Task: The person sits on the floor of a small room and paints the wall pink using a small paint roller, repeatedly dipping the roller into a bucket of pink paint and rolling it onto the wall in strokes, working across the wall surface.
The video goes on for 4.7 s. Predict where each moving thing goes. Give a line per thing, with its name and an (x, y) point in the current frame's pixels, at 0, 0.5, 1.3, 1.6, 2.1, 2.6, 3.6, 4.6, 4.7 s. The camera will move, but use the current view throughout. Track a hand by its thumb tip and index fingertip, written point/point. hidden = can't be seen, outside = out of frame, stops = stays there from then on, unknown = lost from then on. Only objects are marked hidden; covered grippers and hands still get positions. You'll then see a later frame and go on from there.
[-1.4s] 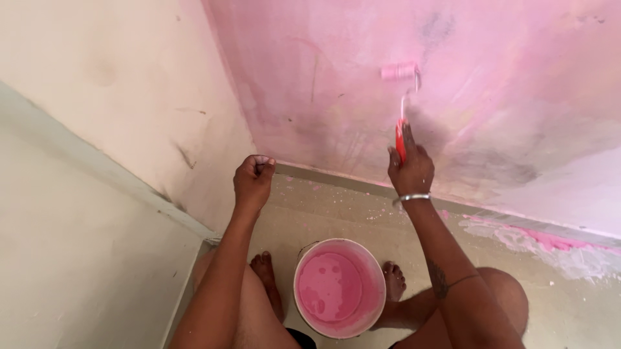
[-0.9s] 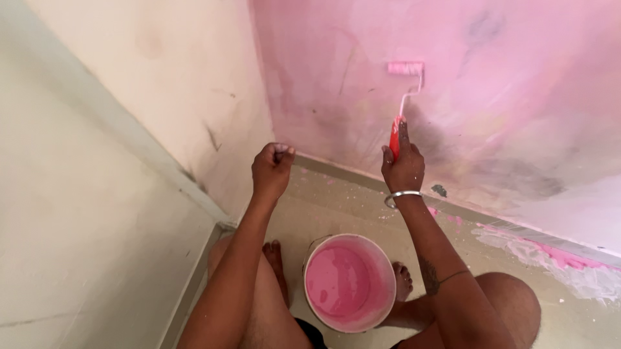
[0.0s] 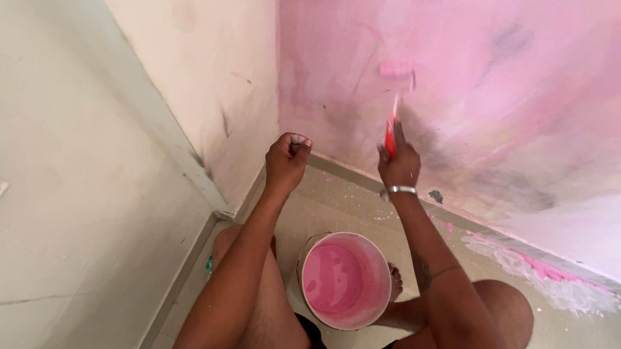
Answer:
small paint roller with red handle: (392, 121) (384, 127) (378, 133) (397, 168) (335, 115) (314, 133) (326, 111) (381, 170) (384, 174)
left hand: (309, 142)/(306, 147) (314, 142)/(310, 144) (317, 143)/(314, 147) (302, 136)/(301, 141) (269, 124)/(284, 129) (259, 123)/(275, 130) (278, 125)/(291, 133) (290, 122)/(301, 133) (289, 121)/(299, 131)
right hand: (381, 147)/(400, 117) (372, 152)/(393, 126) (372, 159)/(386, 136) (390, 191)/(404, 171) (324, 138)/(340, 115) (310, 157)/(318, 144) (331, 137)/(338, 124) (377, 191)/(387, 187) (380, 194)/(390, 191)

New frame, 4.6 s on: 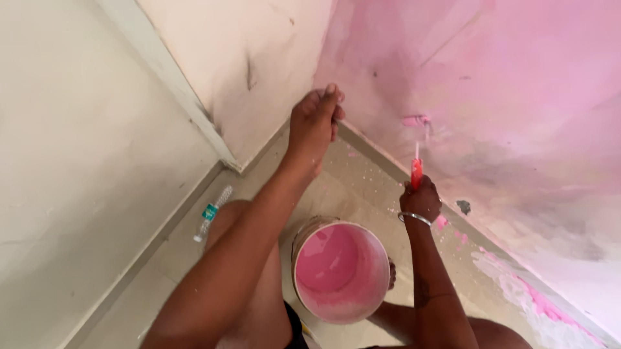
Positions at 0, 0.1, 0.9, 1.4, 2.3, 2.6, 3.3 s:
small paint roller with red handle: (417, 162) (419, 168) (431, 110) (442, 54) (433, 71) (438, 145) (424, 125)
left hand: (334, 87)/(343, 103) (332, 85)/(341, 100) (302, 74)/(308, 86) (302, 76)/(309, 90) (289, 81)/(296, 93) (296, 77)/(303, 92) (289, 85)/(294, 92)
right hand: (405, 184)/(417, 182) (406, 188)/(418, 188) (424, 139)/(439, 133) (429, 94)/(446, 86) (420, 109)/(437, 103) (421, 168)/(432, 172) (409, 156)/(415, 158)

